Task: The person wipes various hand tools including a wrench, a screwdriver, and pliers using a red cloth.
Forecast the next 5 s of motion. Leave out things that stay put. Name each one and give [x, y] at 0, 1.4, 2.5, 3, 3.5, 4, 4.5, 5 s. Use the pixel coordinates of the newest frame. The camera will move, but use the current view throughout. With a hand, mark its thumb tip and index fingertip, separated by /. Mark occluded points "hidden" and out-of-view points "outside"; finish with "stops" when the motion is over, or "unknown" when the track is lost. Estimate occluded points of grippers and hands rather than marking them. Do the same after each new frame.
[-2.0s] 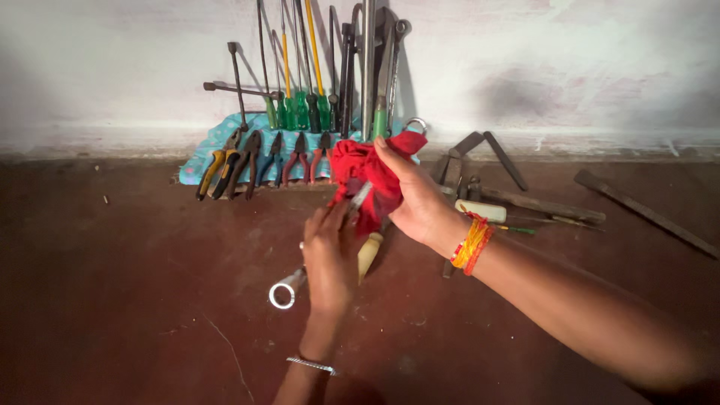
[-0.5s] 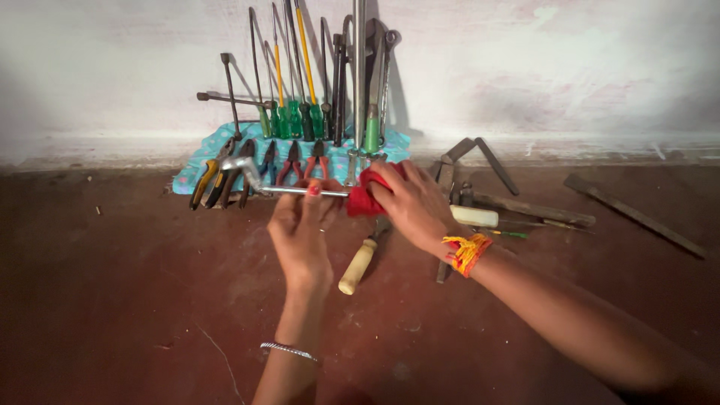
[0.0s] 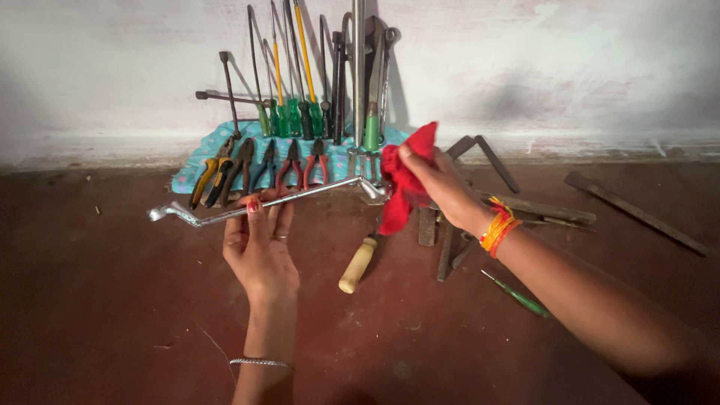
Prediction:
silver ring wrench: [270, 201] [343, 204] [298, 253] [296, 251] [307, 250] [338, 238] [325, 217] [293, 161]
red cloth: [405, 178] [374, 190] [372, 198] [355, 178] [381, 202] [407, 253] [399, 252] [399, 252]
left hand: [252, 205]/[258, 200] [350, 216]/[346, 199] [341, 236]/[345, 218] [331, 230]/[333, 211] [330, 223]/[325, 221] [349, 236]/[350, 222] [333, 221]/[333, 213] [300, 174]/[288, 146]
right hand: [404, 150]/[396, 163] [352, 179]/[353, 166] [392, 189]/[367, 196] [383, 180]/[349, 172] [389, 198]/[377, 194] [424, 259]/[399, 243] [336, 199]/[328, 202] [285, 123]/[286, 134]

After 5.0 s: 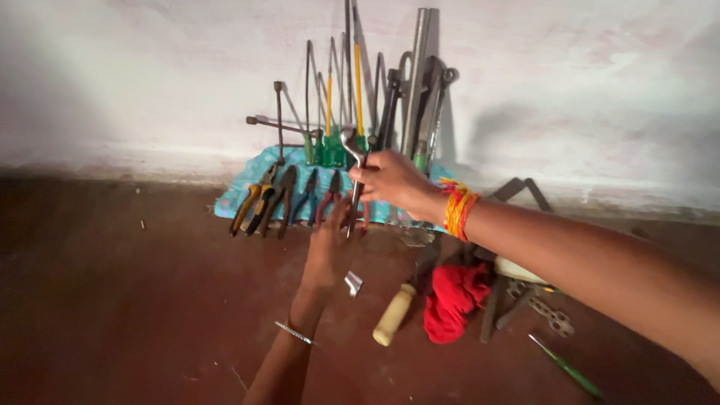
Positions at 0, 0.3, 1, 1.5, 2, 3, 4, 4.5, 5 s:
silver ring wrench: [354, 208] [319, 150] [290, 104] [282, 103] [281, 102] [256, 108] stops
left hand: [360, 222]/[351, 193] [316, 204]/[314, 192] [303, 213]/[254, 183] [299, 269]/[275, 206] [299, 275]/[290, 208] [271, 272]/[254, 207] [273, 272]/[258, 208] [272, 233]/[242, 204] [258, 225]/[240, 201]
right hand: [352, 170]/[350, 180] [317, 110]/[325, 124] [293, 108]/[301, 92] [287, 94]/[289, 80] [287, 97]/[291, 85] [261, 98]/[261, 89] stops

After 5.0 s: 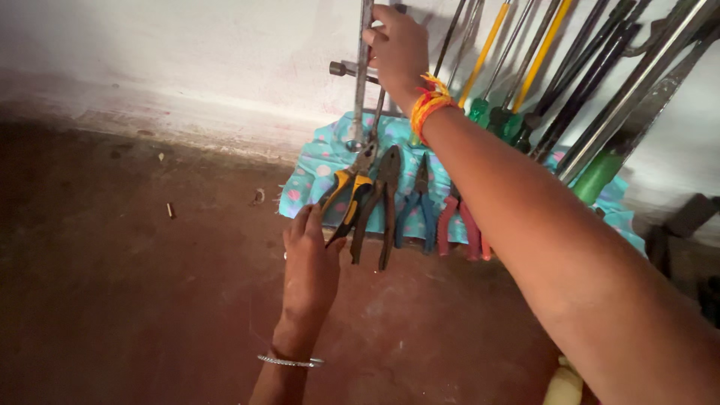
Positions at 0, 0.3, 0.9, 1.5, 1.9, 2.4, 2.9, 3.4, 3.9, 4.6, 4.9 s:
flat rusty metal file: [667, 276] [667, 276] [667, 276] [667, 276] [667, 276] [667, 276] [667, 276] [667, 276] [667, 276] [673, 281] [686, 286]
left hand: [341, 242]/[318, 204] [343, 240]/[316, 204] [344, 238]/[312, 202] [366, 241]/[342, 195] [453, 294]/[454, 238] [581, 338]/[587, 289] outside/[696, 357] [603, 399]/[626, 346] [627, 401]/[616, 344] [587, 369]/[596, 331] [583, 373]/[593, 334]
right hand: [365, 30]/[366, 15] [365, 35]/[364, 17] [366, 49]/[380, 29] [383, 205]/[393, 154] [490, 276]/[496, 226] [605, 318]/[618, 268] [671, 351]/[681, 308] outside/[707, 340] [657, 370]/[644, 322] [663, 359]/[652, 330] [680, 340]/[682, 315]

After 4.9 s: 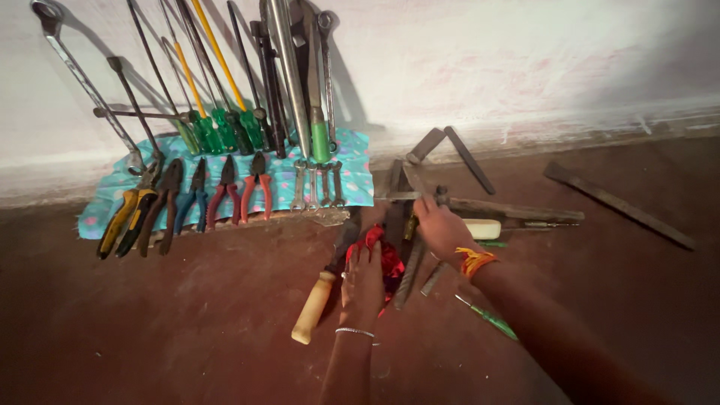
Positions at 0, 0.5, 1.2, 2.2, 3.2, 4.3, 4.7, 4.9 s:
red cloth: [380, 262] [380, 262] [380, 262] [380, 262] [380, 262] [369, 297] [290, 306] [277, 293]
small yellow screwdriver: [411, 225] [411, 225] [411, 225] hidden [316, 243] [282, 271] [288, 253] [283, 263]
flat rusty metal file: [420, 186] [432, 192] [394, 184] stops
left hand: [373, 273]/[374, 243] [371, 273]/[374, 242] [373, 273]/[376, 242] [386, 278]/[376, 243] [316, 247]/[324, 231] [292, 291]/[291, 263] [293, 296]/[297, 275] [289, 306]/[295, 287]
right hand: [423, 225]/[420, 207] [445, 214]/[448, 198] [425, 228]/[404, 206] [414, 242]/[406, 234] [334, 264]/[326, 252] [376, 311]/[351, 275] [316, 329]/[269, 304] [298, 308]/[250, 307]

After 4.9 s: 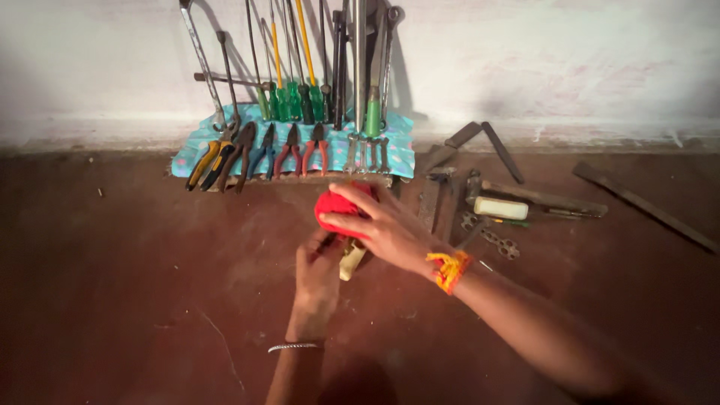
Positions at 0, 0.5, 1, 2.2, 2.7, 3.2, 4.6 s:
red cloth: [343, 210] [372, 162] [368, 177] [427, 151] [374, 201] [364, 203] [349, 192]
small yellow screwdriver: [345, 195] [335, 211] [354, 227] [358, 209] [357, 176] [332, 197] [317, 196]
left hand: [343, 234]/[350, 220] [327, 231]/[331, 212] [347, 241]/[356, 222] [354, 239]/[353, 218] [362, 232]/[362, 210] [328, 196]/[331, 191] [302, 192]/[306, 178]
right hand: [354, 231]/[322, 218] [374, 188]/[360, 142] [367, 206]/[353, 197] [432, 127]/[429, 123] [354, 212]/[364, 176] [360, 223]/[354, 176] [350, 222]/[333, 177]

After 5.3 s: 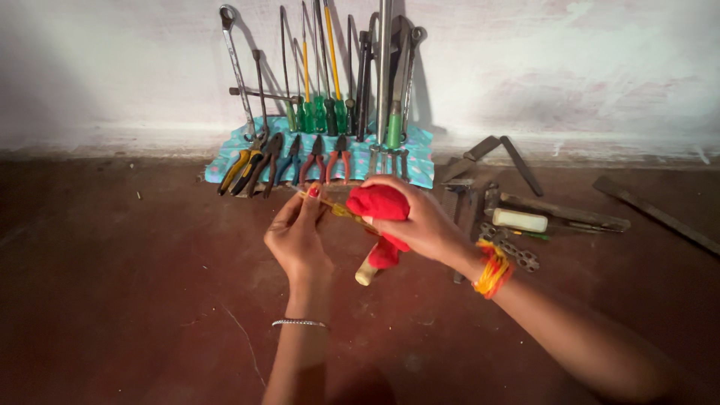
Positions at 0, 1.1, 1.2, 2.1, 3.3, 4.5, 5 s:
red cloth: [380, 217] [381, 236] [382, 232] [387, 207] [378, 196] [407, 162] [376, 168]
small yellow screwdriver: [339, 209] [342, 194] [345, 198] [358, 212] hidden [340, 200] [352, 199]
left hand: [311, 194]/[312, 188] [348, 198]/[347, 176] [359, 204]/[361, 190] [358, 221]/[347, 174] [353, 204]/[352, 190] [332, 211]/[332, 202] [351, 207]/[350, 193]
right hand: [368, 225]/[364, 184] [368, 229]/[362, 199] [367, 228]/[365, 200] [371, 194]/[377, 174] [372, 183]/[374, 171] [395, 160]/[419, 127] [376, 171]/[352, 157]

